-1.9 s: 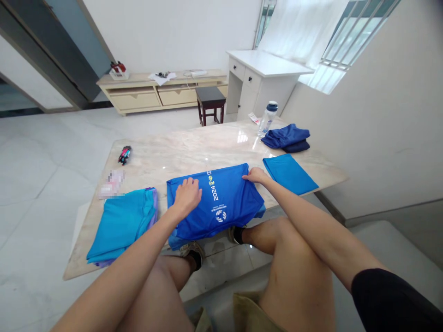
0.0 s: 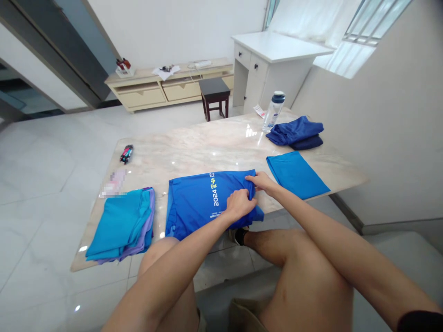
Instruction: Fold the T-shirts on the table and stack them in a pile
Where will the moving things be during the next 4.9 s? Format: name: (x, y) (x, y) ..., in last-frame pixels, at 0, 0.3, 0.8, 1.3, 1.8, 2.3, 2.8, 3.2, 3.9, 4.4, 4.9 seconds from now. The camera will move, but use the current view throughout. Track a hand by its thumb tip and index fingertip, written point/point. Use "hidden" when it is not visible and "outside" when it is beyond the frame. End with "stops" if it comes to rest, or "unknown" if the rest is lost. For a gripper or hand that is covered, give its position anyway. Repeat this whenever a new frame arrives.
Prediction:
royal blue T-shirt with 2024 print: (210, 201) (202, 205) (191, 207) (191, 212) (189, 210) (194, 212) stops
left hand: (253, 199)/(251, 201) (233, 203)/(231, 199) (201, 212)/(194, 220) (177, 223)/(178, 218) (172, 221)/(173, 225) (178, 211)/(174, 216) (172, 201)/(170, 206) (178, 205)/(173, 210) (186, 227)/(181, 229) (176, 230)/(172, 221) (174, 231)/(171, 221)
right hand: (245, 177)/(248, 180) (228, 173)/(228, 172) (194, 179)/(195, 180) (170, 185)/(169, 179) (196, 225)/(201, 219) (192, 199)/(192, 200) (194, 181)/(195, 178) (196, 176)/(199, 176) (200, 177)/(201, 176) (200, 176)/(202, 176) (205, 174)/(205, 172)

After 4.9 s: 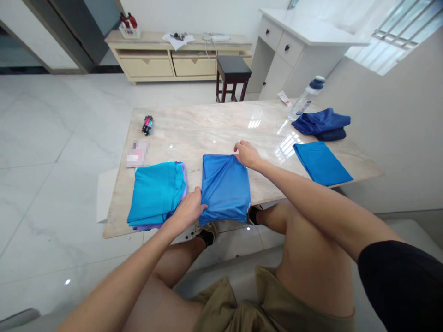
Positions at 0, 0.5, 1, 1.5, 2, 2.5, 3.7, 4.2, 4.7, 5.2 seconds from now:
royal blue T-shirt with 2024 print: (226, 188) (226, 188) (226, 188) (225, 187) (225, 187) (227, 189) (216, 159) (200, 203) (152, 197) (164, 193)
left hand: (205, 205)/(201, 195) (208, 182)/(202, 184) (205, 178)/(201, 181) (205, 162)/(202, 165) (211, 170)/(202, 177) (219, 184)/(208, 184) (178, 136)/(171, 151) (186, 216)/(166, 212) (141, 221)/(119, 221) (162, 184)/(158, 172)
right hand: (236, 153)/(235, 152) (244, 228)/(249, 225) (247, 229)/(253, 232) (247, 160)/(250, 163) (240, 177)/(247, 182) (238, 185)/(246, 187) (242, 117)/(242, 127) (196, 168)/(195, 165) (146, 156)/(146, 153) (218, 143)/(215, 145)

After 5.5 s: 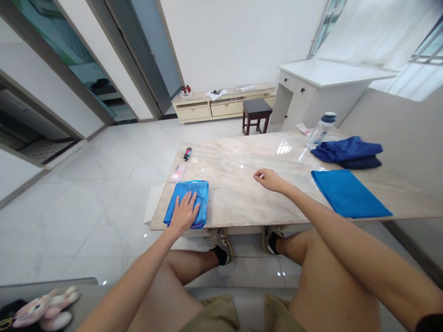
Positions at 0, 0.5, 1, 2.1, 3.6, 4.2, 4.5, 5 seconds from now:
royal blue T-shirt with 2024 print: (190, 200) (190, 200) (181, 196) (174, 197) stops
bright blue PEAK T-shirt: (347, 193) (347, 193) (347, 193) (346, 188) (246, 171) (250, 189) (249, 192) (246, 195)
stack of folded turquoise and purple T-shirts: (195, 225) (197, 224) (188, 220) (181, 213) stops
left hand: (199, 206)/(198, 195) (193, 221)/(203, 204) (183, 216)/(191, 202) (252, 190)/(248, 192) (227, 179)/(221, 169) (235, 196)/(233, 189) (233, 198)/(231, 199) (227, 205)/(224, 208)
right hand: (257, 178)/(255, 179) (259, 188)/(255, 190) (280, 188)/(276, 189) (329, 194)/(331, 191) (316, 140)/(319, 144) (280, 197)/(289, 196) (270, 190)/(274, 191) (249, 188)/(250, 184)

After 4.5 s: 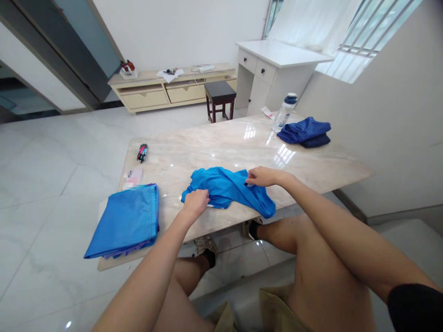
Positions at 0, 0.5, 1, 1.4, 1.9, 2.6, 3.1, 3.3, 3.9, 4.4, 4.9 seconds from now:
bright blue PEAK T-shirt: (225, 188) (221, 193) (219, 192) (216, 211) (205, 189) (217, 174) (223, 189) (226, 189) (233, 187) (233, 189) (231, 195)
left hand: (208, 199)/(206, 200) (202, 210)/(199, 214) (202, 209)/(191, 212) (206, 223)/(198, 225) (146, 197)/(146, 193) (138, 181)/(137, 177) (174, 207)/(174, 203) (205, 226)/(208, 219) (228, 174)/(228, 173) (233, 178)/(232, 167) (224, 174)/(235, 171)
right hand: (246, 183)/(250, 183) (224, 185)/(224, 179) (200, 222)/(202, 223) (226, 180)/(223, 178) (271, 142)/(272, 138) (278, 139)/(281, 135) (269, 154)/(266, 150) (265, 157)/(264, 155) (256, 168)/(258, 167) (253, 174)/(242, 173) (253, 182)/(244, 162)

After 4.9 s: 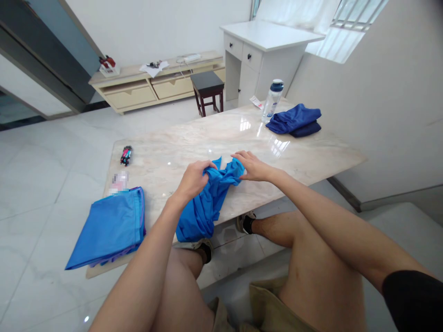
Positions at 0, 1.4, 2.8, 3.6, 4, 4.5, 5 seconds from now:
bright blue PEAK T-shirt: (209, 196) (200, 202) (212, 202) (217, 202) (209, 207) (208, 208) (213, 207)
left hand: (206, 174)/(217, 170) (177, 181)/(172, 195) (166, 176)/(170, 182) (176, 195)/(181, 190) (174, 193)/(173, 194) (172, 200)/(168, 202) (172, 200)/(169, 201)
right hand: (240, 178)/(228, 159) (216, 166)/(220, 173) (232, 170)/(236, 177) (246, 157)/(244, 162) (237, 173)/(239, 173) (237, 176)/(238, 174) (231, 179)/(232, 176)

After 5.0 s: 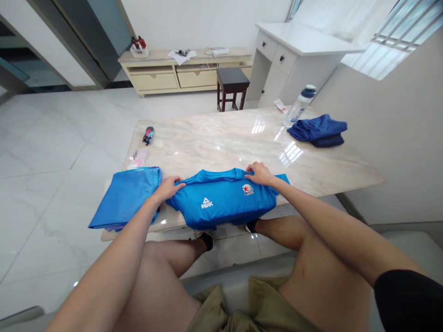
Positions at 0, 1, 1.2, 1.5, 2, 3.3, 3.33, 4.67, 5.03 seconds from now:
bright blue PEAK T-shirt: (225, 198) (224, 195) (224, 195) (224, 193) (225, 192) (225, 187) (225, 187) (225, 180) (228, 182)
left hand: (188, 184)/(184, 185) (182, 176)/(183, 170) (202, 184)/(200, 174) (207, 188)/(201, 175) (205, 177)/(200, 165) (204, 161)/(201, 151) (204, 160)/(202, 151) (173, 172)/(174, 171) (192, 198)/(186, 205)
right hand: (245, 175)/(247, 173) (241, 178)/(239, 170) (239, 181)/(239, 169) (239, 178)/(240, 167) (238, 170)/(240, 160) (235, 153)/(237, 145) (235, 152)/(237, 144) (241, 170)/(235, 160) (259, 182)/(265, 184)

